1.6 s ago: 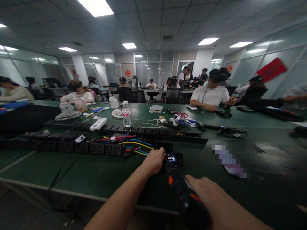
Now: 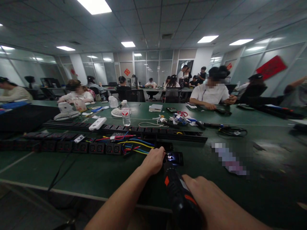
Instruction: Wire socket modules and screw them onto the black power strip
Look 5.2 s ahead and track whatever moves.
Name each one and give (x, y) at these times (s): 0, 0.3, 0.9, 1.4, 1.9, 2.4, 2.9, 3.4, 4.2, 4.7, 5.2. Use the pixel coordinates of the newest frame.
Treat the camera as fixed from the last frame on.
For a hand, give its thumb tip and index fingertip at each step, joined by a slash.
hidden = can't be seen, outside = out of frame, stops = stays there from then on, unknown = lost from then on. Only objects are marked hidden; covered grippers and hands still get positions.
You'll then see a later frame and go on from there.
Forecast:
right hand: (188, 217)/(181, 195) (187, 218)/(179, 195) (193, 226)/(179, 192) (192, 224)/(179, 194) (192, 222)/(180, 193) (193, 225)/(180, 194) (195, 228)/(180, 195) (195, 224)/(181, 197) (191, 222)/(181, 197) stops

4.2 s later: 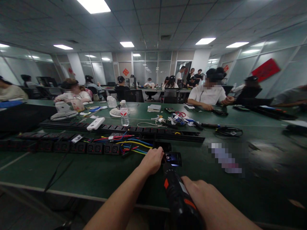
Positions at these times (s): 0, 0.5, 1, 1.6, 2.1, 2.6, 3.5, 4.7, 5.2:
black and orange electric screwdriver: (179, 197) (179, 197) (179, 198) (179, 199) (179, 199) (179, 200) (180, 201) hidden (204, 180)
left hand: (163, 153)/(162, 155) (163, 152)/(162, 155) (163, 153)/(163, 155) (163, 153)/(162, 156) (163, 153)/(163, 156) (163, 153)/(163, 155) (163, 153)/(162, 156) (160, 153)/(164, 152) (156, 159)/(161, 152)

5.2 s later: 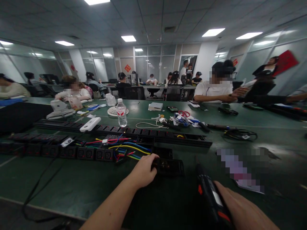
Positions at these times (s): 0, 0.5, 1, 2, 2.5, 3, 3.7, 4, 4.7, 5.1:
black and orange electric screwdriver: (212, 201) (200, 189) (199, 179) stops
black socket module: (170, 167) (171, 167) (164, 166) (164, 165) (163, 164) (163, 164) (165, 164) (164, 165) (162, 164) (162, 165)
left hand: (153, 168)/(159, 160) (157, 167)/(160, 161) (158, 165)/(161, 162) (156, 164)/(159, 160) (156, 163)/(158, 161) (156, 162)/(158, 160) (155, 163)/(158, 162) (156, 163)/(160, 162) (155, 163)/(158, 162) (154, 165)/(158, 161)
right hand: (228, 206)/(210, 184) (197, 186)/(189, 164) (166, 172)/(161, 161) (166, 170)/(159, 161) (163, 171)/(159, 160) (163, 171)/(159, 159) (165, 171)/(160, 157) (163, 170)/(161, 159) (159, 172)/(159, 160) (159, 173)/(157, 161)

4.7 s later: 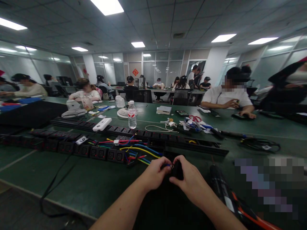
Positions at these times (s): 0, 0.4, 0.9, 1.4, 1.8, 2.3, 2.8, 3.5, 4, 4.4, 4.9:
black socket module: (177, 170) (177, 171) (177, 171) (181, 170) (181, 170) (177, 170) (180, 169) (175, 170) (180, 171) (182, 179) (179, 181)
left hand: (169, 169)/(173, 167) (168, 170)/(172, 166) (169, 170)/(173, 166) (169, 168)/(174, 167) (169, 167)/(168, 168) (167, 166)/(168, 169) (167, 164)/(168, 166) (160, 170)/(166, 160) (168, 177)/(170, 169) (156, 169)/(159, 168) (155, 159)/(156, 156)
right hand: (174, 178)/(174, 166) (173, 179)/(172, 167) (173, 178)/(173, 166) (180, 178)/(175, 163) (179, 179)/(176, 163) (174, 177)/(173, 164) (177, 174)/(177, 160) (180, 175)/(171, 170) (187, 179)/(180, 162) (185, 191)/(175, 172) (180, 195)/(172, 170)

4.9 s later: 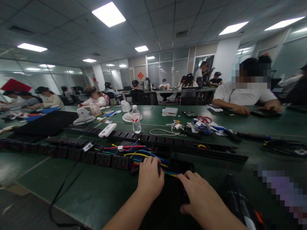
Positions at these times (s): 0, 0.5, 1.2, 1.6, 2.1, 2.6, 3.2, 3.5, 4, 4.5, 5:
black socket module: (182, 167) (182, 167) (176, 165) (178, 164) (177, 155) (179, 156) (178, 153) (179, 164) (179, 167) stops
left hand: (159, 167)/(160, 164) (162, 156)/(157, 149) (167, 151)/(165, 147) (171, 154)/(168, 152) (171, 162)/(166, 143) (172, 163)/(168, 147) (169, 158)/(166, 144) (172, 169)/(169, 159) (172, 175)/(170, 160) (171, 173)/(171, 159) (165, 158)/(166, 159)
right hand: (188, 210)/(178, 180) (183, 203)/(178, 177) (179, 168)/(189, 156) (179, 153)/(184, 149) (180, 164)/(178, 149) (185, 164)/(181, 150) (185, 160)/(184, 148) (184, 156)/(185, 147) (188, 173)/(186, 164) (190, 167)/(188, 164) (190, 168)/(187, 164)

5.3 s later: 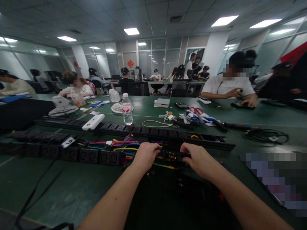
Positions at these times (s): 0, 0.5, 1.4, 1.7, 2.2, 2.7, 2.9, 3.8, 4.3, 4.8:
black socket module: (175, 158) (175, 158) (175, 158) (175, 159) (175, 158) (176, 159) (176, 159) (178, 155) (181, 155) (181, 156)
left hand: (160, 150)/(161, 149) (160, 151)/(162, 151) (160, 151)/(163, 152) (160, 152)/(160, 152) (159, 151)/(159, 153) (159, 152)/(160, 155) (159, 152)/(160, 155) (161, 149)/(163, 148) (156, 145)/(155, 146) (159, 149)/(157, 151)
right hand: (186, 159)/(183, 155) (185, 157)/(182, 155) (180, 155)/(181, 155) (181, 156)/(180, 154) (181, 157)/(179, 153) (176, 158)/(173, 154) (176, 158)/(173, 155) (181, 154)/(178, 151) (181, 152)/(178, 148) (180, 154)/(177, 152)

